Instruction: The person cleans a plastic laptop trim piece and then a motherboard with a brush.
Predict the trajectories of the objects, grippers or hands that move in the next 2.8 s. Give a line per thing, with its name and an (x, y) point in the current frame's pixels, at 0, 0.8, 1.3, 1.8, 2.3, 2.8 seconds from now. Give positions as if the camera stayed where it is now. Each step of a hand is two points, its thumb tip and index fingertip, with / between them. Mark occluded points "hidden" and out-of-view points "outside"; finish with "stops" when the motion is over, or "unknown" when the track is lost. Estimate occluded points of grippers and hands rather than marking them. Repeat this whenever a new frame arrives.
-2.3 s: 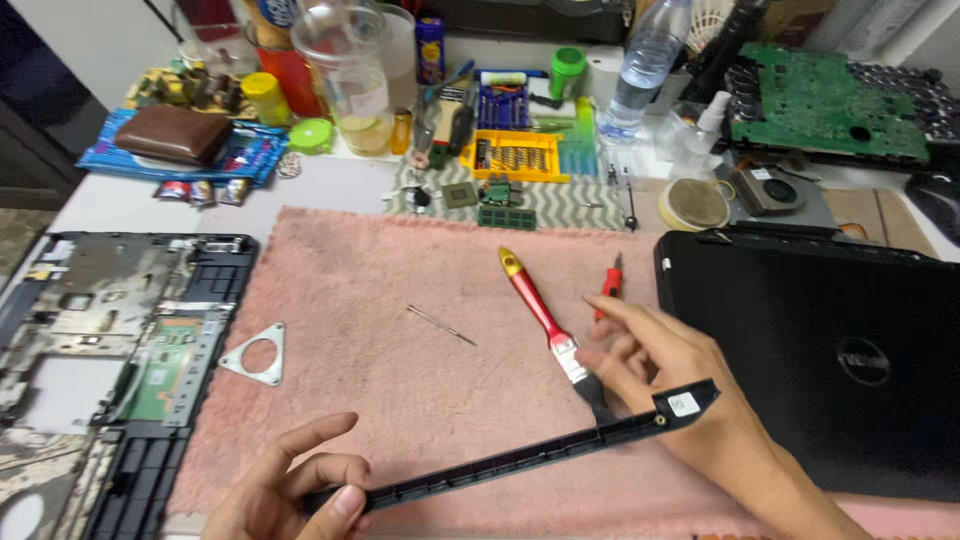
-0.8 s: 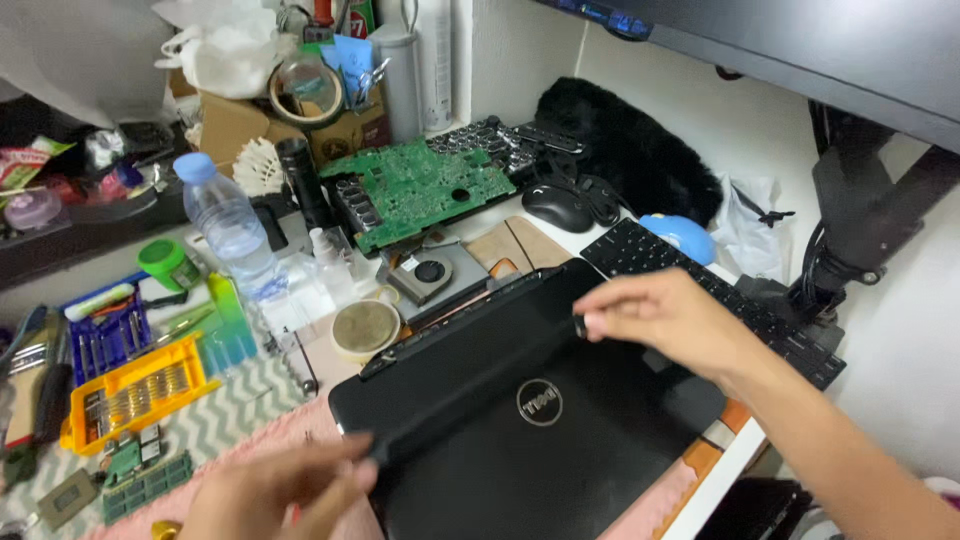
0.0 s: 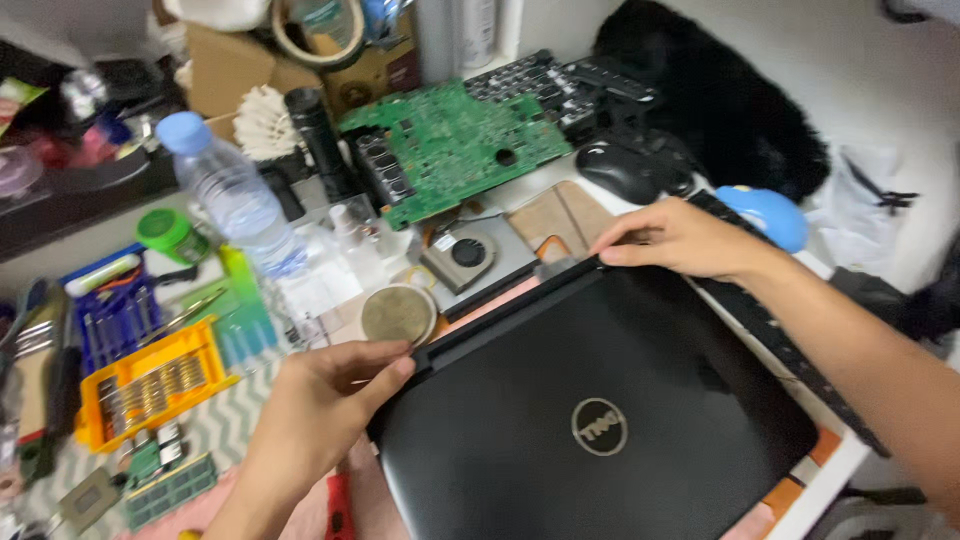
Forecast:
black plastic hinge cover strip: (502, 314) (510, 318) (511, 313) (553, 308) outside outside
black Dell laptop lid: (597, 420) (597, 420) (598, 416) (627, 466) outside outside
left hand: (410, 367)/(414, 351) (417, 366)/(431, 358) (400, 396)/(390, 381) (352, 427)/(361, 406) outside outside
right hand: (607, 258)/(595, 256) (608, 260)/(590, 257) (628, 242)/(623, 265) (658, 251)/(644, 254) outside outside

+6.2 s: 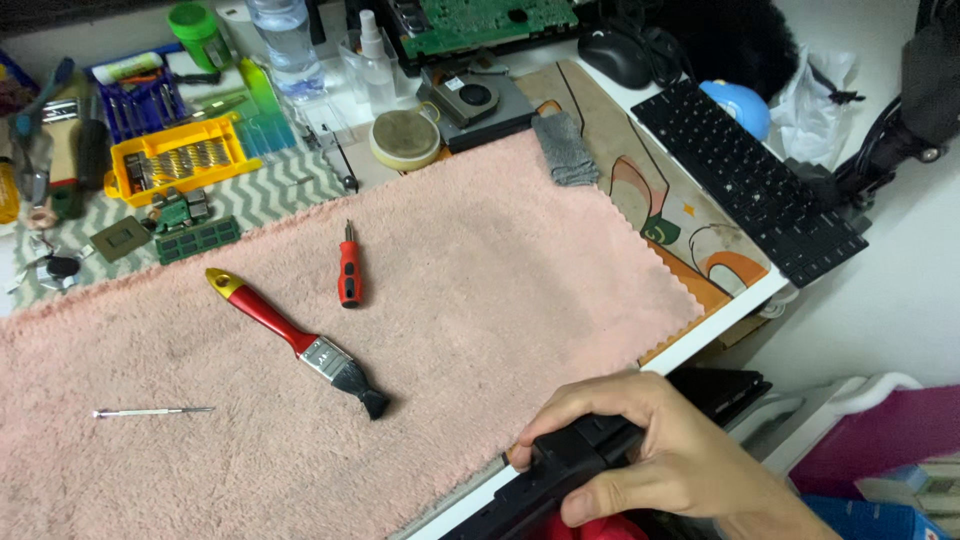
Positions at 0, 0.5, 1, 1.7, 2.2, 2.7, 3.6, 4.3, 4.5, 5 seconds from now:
black plastic hinge cover strip: (487, 519) (639, 303) (738, 161) (780, 194) (784, 174) (753, 186) hidden hidden hidden hidden
black Dell laptop lid: (562, 477) (575, 427) (617, 284) (710, 265) (702, 256) (657, 267) (634, 226) stops
green motherboard: (487, 18) (487, 18) (487, 18) (487, 18) (487, 18) (487, 18) (487, 18) outside outside (600, 131)
folded gray cloth: (566, 148) (566, 148) hidden hidden (539, 174) (532, 113) (612, 190) stops
right hand: (560, 514)/(524, 450) (607, 388)/(581, 341) (807, 287)/(744, 301) (841, 311)/(803, 330) (851, 299)/(811, 306) (809, 288)/(773, 291) (631, 41)/(601, 71) (557, 33)/(553, 26) (589, 40)/(585, 24) (694, 126)/(711, 133)

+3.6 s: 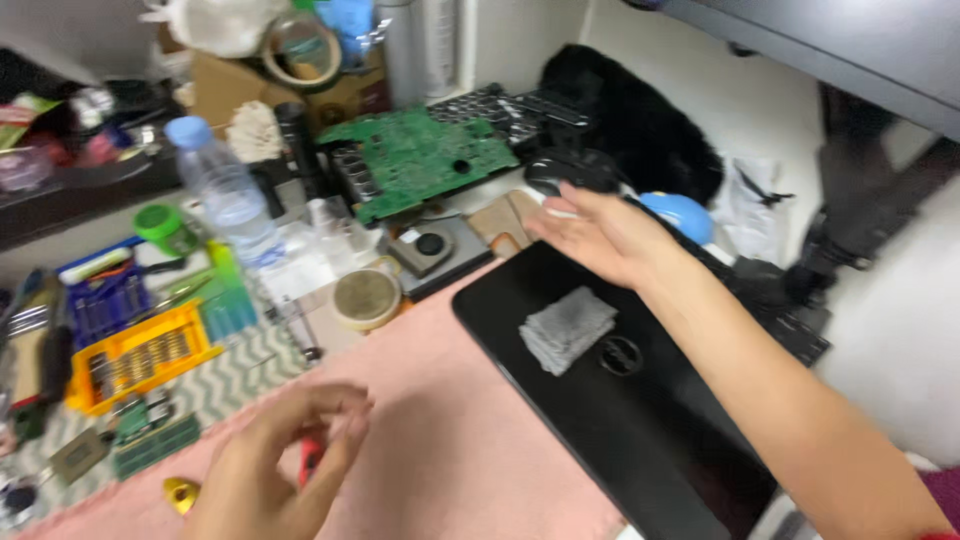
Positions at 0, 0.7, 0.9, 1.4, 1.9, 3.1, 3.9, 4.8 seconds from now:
green motherboard: (420, 160) (450, 137) (475, 133) (535, 302) (493, 509) (440, 530) (401, 512) outside
small red screwdriver: (310, 453) (310, 453) (310, 453) (310, 453) (310, 453) (310, 453) (153, 527) outside
left hand: (355, 422)/(364, 410) outside outside outside outside outside/(196, 517) outside/(126, 491) outside
right hand: (565, 188)/(545, 206) (507, 158)/(503, 151) (536, 162)/(531, 148) (632, 272)/(647, 280) (510, 394)/(500, 390) (484, 443)/(467, 444) (441, 413)/(421, 414) (362, 521)/(332, 504)

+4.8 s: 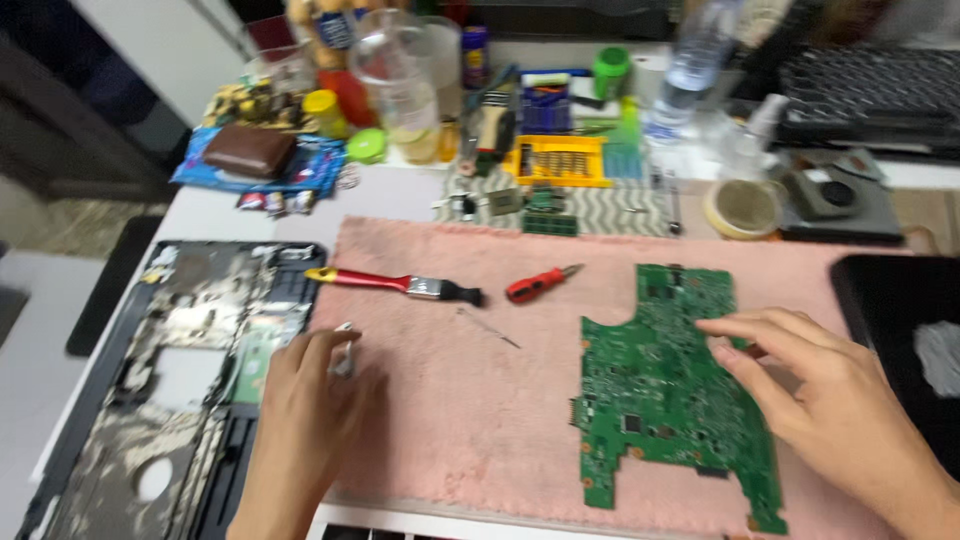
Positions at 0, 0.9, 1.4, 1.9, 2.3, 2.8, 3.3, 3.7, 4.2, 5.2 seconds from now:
red and yellow handled brush: (398, 283) (376, 270) (726, 214) (791, 261) (774, 236) (711, 271) (705, 292) (734, 316) (680, 327) (680, 395)
triangular metal bracket: (343, 353) (343, 360) (522, 334) (557, 322) (557, 334) (582, 330) (585, 333) (600, 345) (553, 374) (551, 383)
left hand: (369, 377)/(359, 340) (363, 368)/(343, 336) (516, 299)/(538, 293) (542, 262)/(582, 274) (548, 275)/(591, 286) (550, 284)/(589, 284) (544, 289)/(582, 290) (569, 303)/(605, 303) (529, 333)/(561, 322) (505, 342)/(555, 316)
right hand: (723, 358)/(699, 333) (409, 288)/(397, 268) (712, 206)/(715, 222) (747, 273)/(731, 276) (679, 280)/(666, 262) (623, 301)/(622, 286) (617, 309)/(623, 299) (641, 327)/(641, 321) (592, 345)/(586, 334) (575, 387)/(573, 370)

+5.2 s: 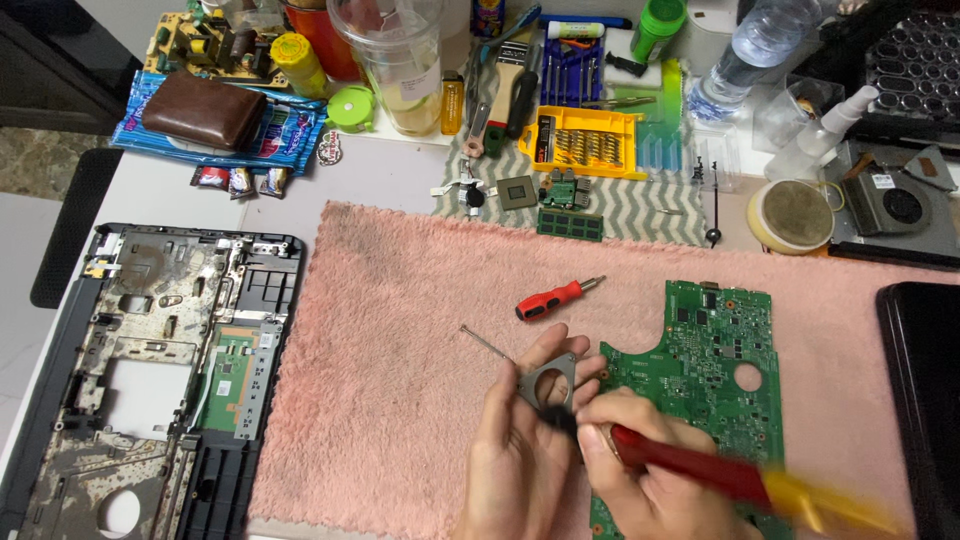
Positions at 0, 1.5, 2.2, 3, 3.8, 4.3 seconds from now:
red and yellow handled brush: (713, 472) (746, 480) (747, 489) (893, 424) (776, 407) (748, 375)
triangular metal bracket: (550, 387) (572, 379) (561, 382) (571, 389) (710, 435) (687, 395)
left hand: (507, 366)/(563, 333) (557, 393)/(578, 352) (544, 390)/(567, 346) (538, 399)/(569, 355) (724, 492)/(687, 339) (668, 426)/(698, 341)
right hand: (588, 437)/(585, 414) (622, 418)/(623, 385) (620, 445)/(612, 421) (783, 418)/(748, 415) (736, 440)/(702, 412) (707, 408)/(691, 390)

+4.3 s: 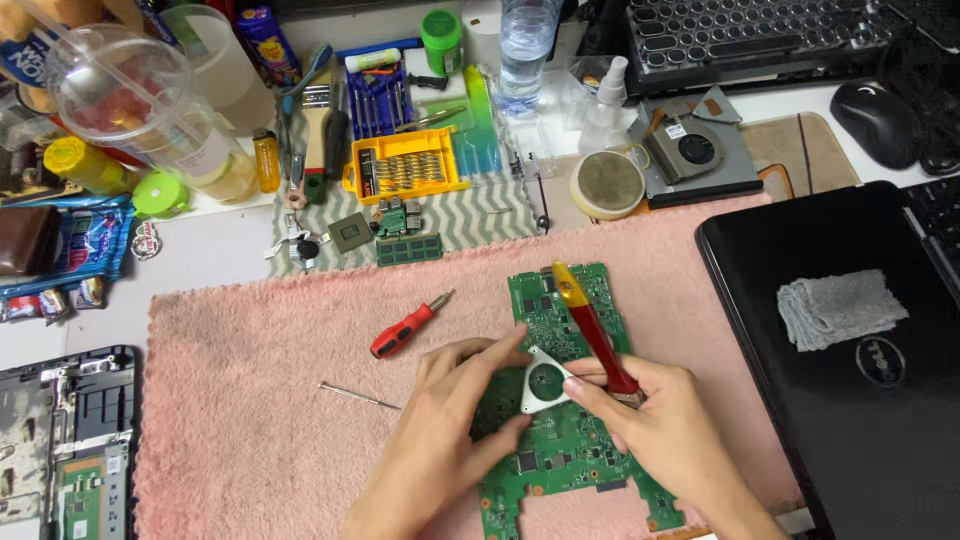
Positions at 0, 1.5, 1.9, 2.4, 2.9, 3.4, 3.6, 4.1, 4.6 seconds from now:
red and yellow handled brush: (600, 342) (578, 339) (577, 326) (577, 328) (592, 325) (577, 322) (577, 323) (610, 325) (625, 340)
triangular metal bracket: (545, 381) (533, 377) (533, 378) (535, 378) (542, 380) (534, 378) (534, 380) (546, 385) (554, 402)
left hand: (527, 419)/(526, 332) (512, 416)/(499, 309) (512, 418)/(503, 312) (520, 405)/(512, 316) (522, 410)/(512, 325) (518, 403)/(509, 339) (520, 401)/(510, 339) (527, 410)/(525, 354) (552, 374)/(547, 370)
right hand: (571, 385)/(560, 371) (556, 381)/(570, 380) (554, 382)/(573, 369) (553, 381)/(574, 376) (565, 388)/(578, 372) (555, 388)/(568, 375) (557, 385)/(568, 371) (568, 386)/(591, 378) (578, 403)/(601, 392)

